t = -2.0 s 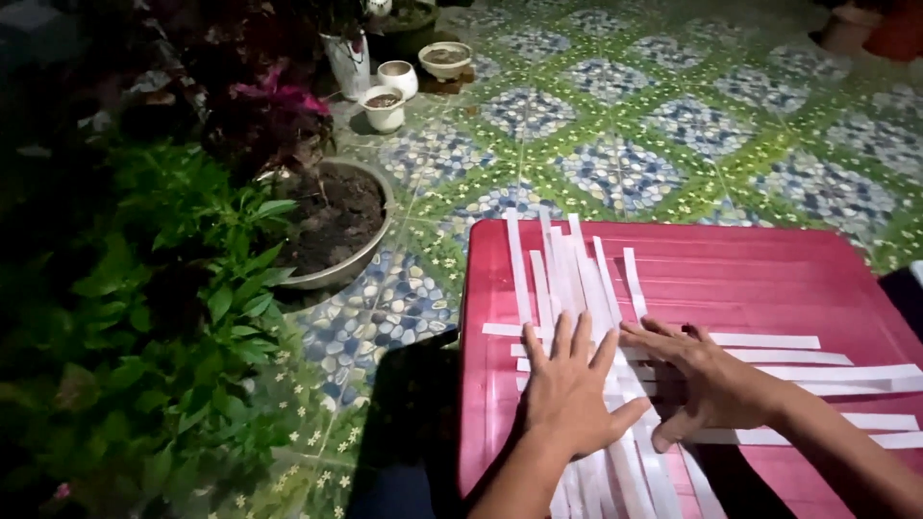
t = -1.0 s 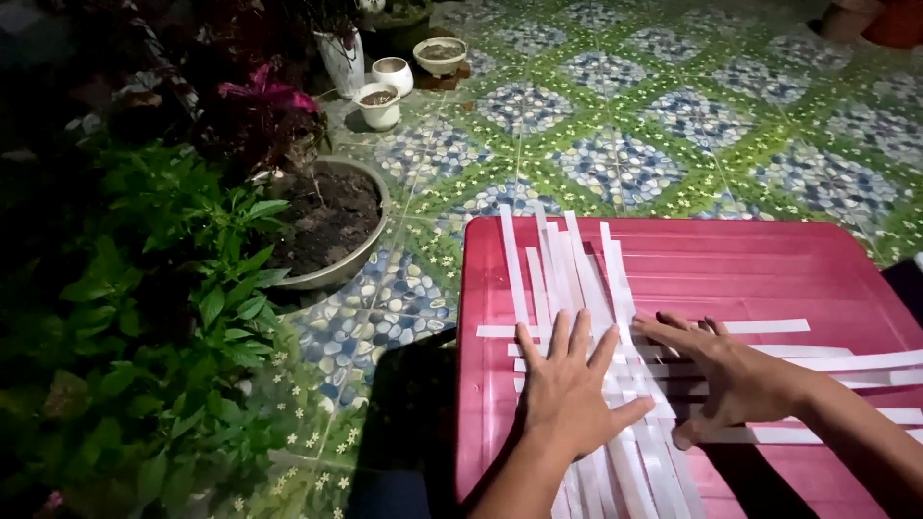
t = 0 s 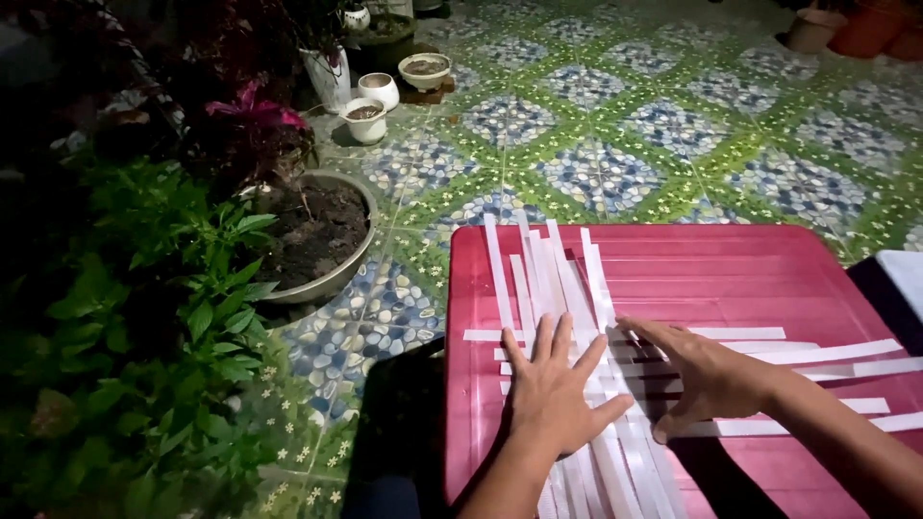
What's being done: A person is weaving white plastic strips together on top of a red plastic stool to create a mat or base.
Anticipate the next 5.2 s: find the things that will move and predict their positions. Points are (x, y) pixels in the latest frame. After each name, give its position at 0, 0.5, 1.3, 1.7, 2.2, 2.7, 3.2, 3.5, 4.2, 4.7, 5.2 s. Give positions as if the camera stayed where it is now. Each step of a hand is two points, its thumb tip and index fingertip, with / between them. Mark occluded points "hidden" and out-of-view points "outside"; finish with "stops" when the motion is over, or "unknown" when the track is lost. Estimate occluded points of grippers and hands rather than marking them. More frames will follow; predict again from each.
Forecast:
left hand: (636, 395)/(604, 333) (636, 396)/(578, 320) (637, 404)/(576, 325) (638, 404)/(574, 320) (638, 404)/(590, 311) (638, 406)/(583, 307) (637, 408)/(591, 315) (635, 408)/(597, 335) (633, 410)/(594, 336) (642, 417)/(600, 336) (635, 408)/(605, 339)
right hand: (657, 442)/(621, 315) (662, 439)/(621, 320) (661, 443)/(621, 323) (660, 442)/(622, 325) (663, 438)/(631, 317) (662, 440)/(629, 320) (661, 436)/(625, 325) (660, 433)/(618, 328) (652, 436)/(613, 322) (657, 436)/(616, 330) (658, 445)/(643, 345)

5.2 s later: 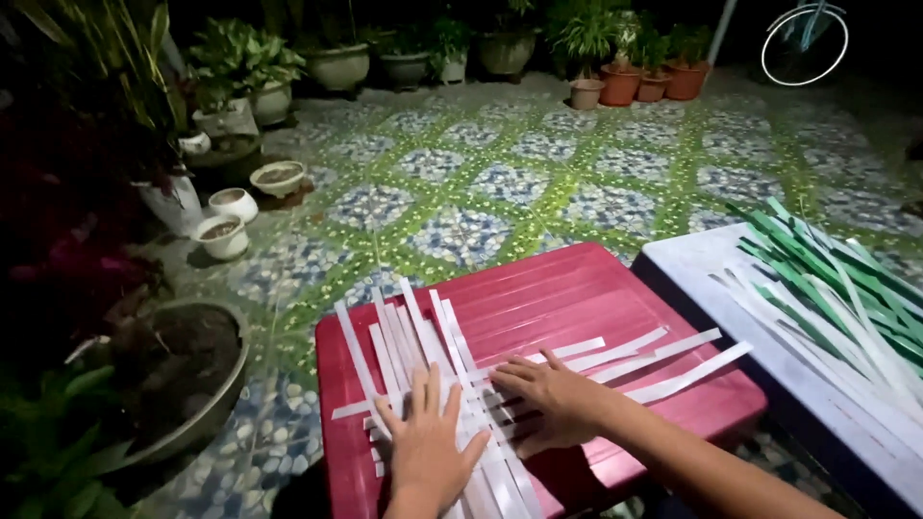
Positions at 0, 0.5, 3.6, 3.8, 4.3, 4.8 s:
single white plastic strip: hidden hidden hidden (798, 444) (809, 447) (732, 447)
left hand: (493, 431)/(459, 380) (502, 463)/(487, 413) stops
right hand: (518, 456)/(488, 375) (749, 405)/(758, 362) (831, 397)/(803, 395) (795, 451)/(794, 424) (807, 453)/(813, 442) (724, 446)/(720, 422)

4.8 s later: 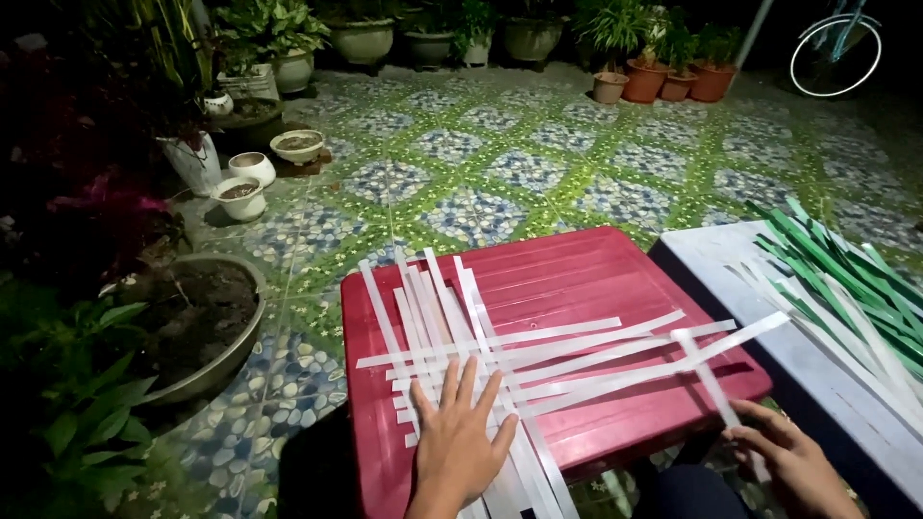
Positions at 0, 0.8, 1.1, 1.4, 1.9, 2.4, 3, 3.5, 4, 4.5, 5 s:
single white plastic strip: (737, 430) (657, 444) (656, 443) (650, 450) (662, 448) (624, 446) (641, 437) (612, 431) (614, 447) (623, 444) (584, 454)
right hand: (729, 428)/(727, 406) (656, 450)/(643, 425) (654, 448)/(643, 423) (653, 452)/(639, 433) (662, 453)/(651, 430) (615, 444)/(609, 416) (635, 442)/(630, 412) (596, 407)/(585, 401) (591, 411)/(581, 403) (594, 414)/(596, 402) (550, 402)/(548, 416)

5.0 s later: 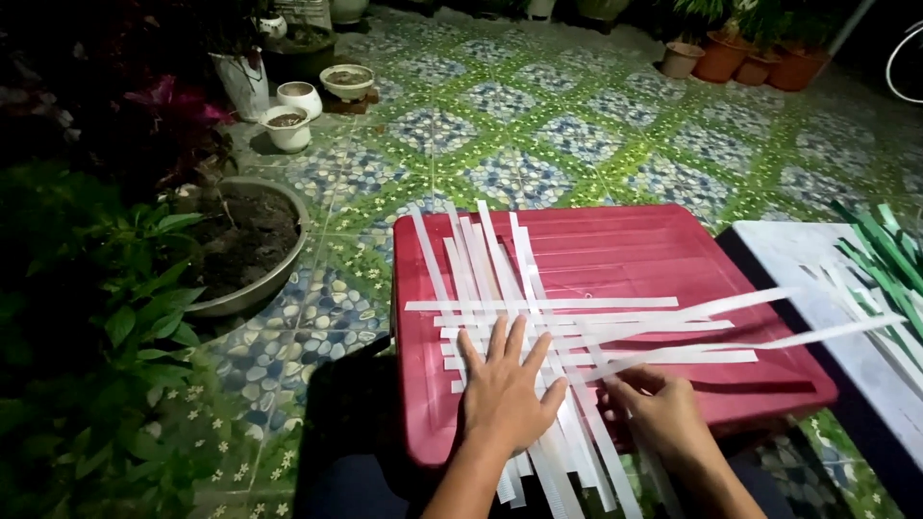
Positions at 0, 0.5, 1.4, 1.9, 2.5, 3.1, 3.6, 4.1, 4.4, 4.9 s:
single white plastic strip: (635, 432) (618, 431) (614, 406) (614, 406) (615, 401) (616, 398) (614, 398) (613, 391) (605, 383) (581, 353)
left hand: (567, 377)/(548, 330) (565, 379)/(570, 329) (564, 368)/(575, 336) (563, 367)/(574, 335) (562, 367)/(574, 338) (562, 366)/(570, 344) (561, 366)/(569, 344) (561, 367)/(562, 356) (563, 367)/(566, 352) (554, 360)/(544, 321)
right hand: (605, 376)/(599, 389) (592, 385)/(586, 395) (652, 322)/(674, 318) (615, 334)/(624, 319) (586, 329)/(597, 329) (580, 331)/(580, 321) (577, 333)/(580, 328) (575, 321)/(571, 302) (568, 293)/(566, 292) (565, 246)/(564, 244)

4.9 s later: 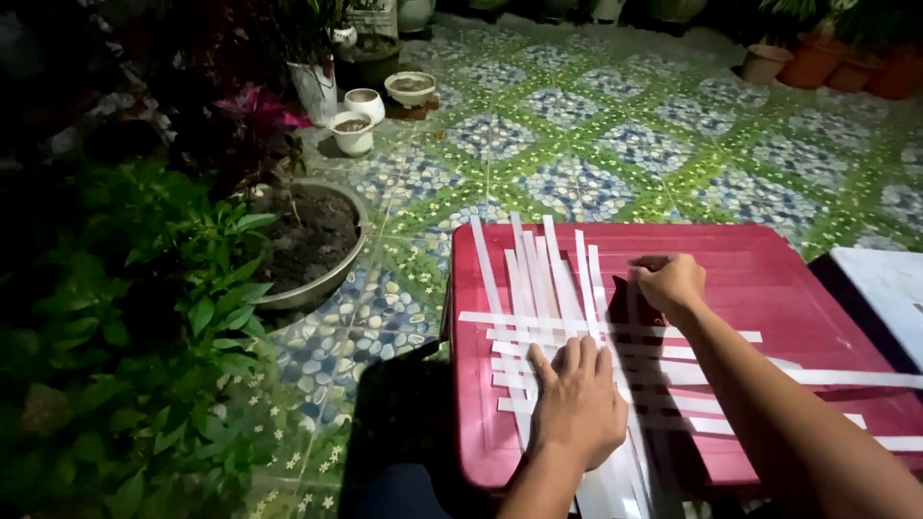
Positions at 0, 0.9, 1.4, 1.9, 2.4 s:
woven mat of white plastic strips: (574, 372) (585, 373) (581, 362) (578, 357) (582, 350)
single white plastic strip: (649, 386) (653, 399) (650, 381) (642, 366) (630, 350)
left hand: (619, 391)/(607, 347) (619, 392)/(616, 358) (538, 245)/(515, 213) (561, 335)/(511, 294) (569, 341)/(539, 299)
right hand: (633, 266)/(632, 264) (676, 469)/(662, 379) (661, 444)/(647, 342) (647, 424)/(632, 320) (638, 412)/(622, 310)

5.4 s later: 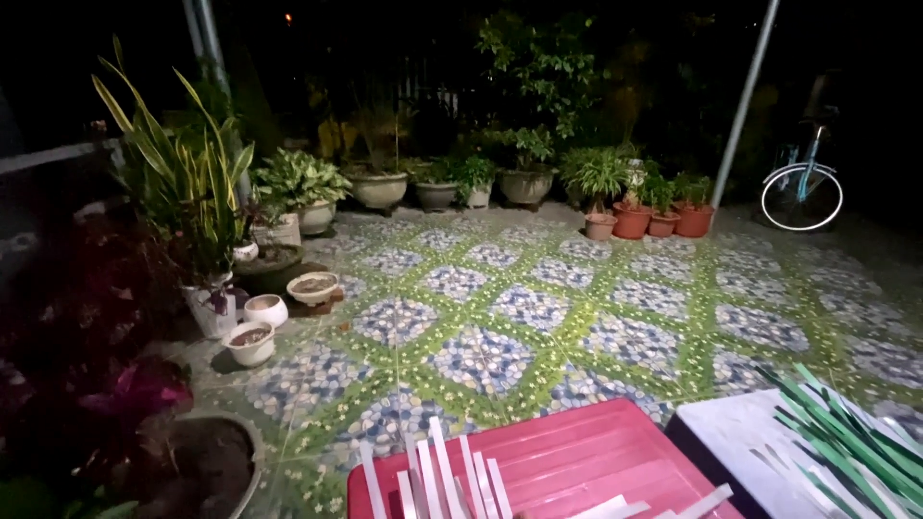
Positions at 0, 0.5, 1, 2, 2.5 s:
woven mat of white plastic strips: (483, 505) outside outside outside outside
left hand: (429, 507)/(434, 500) outside outside outside outside

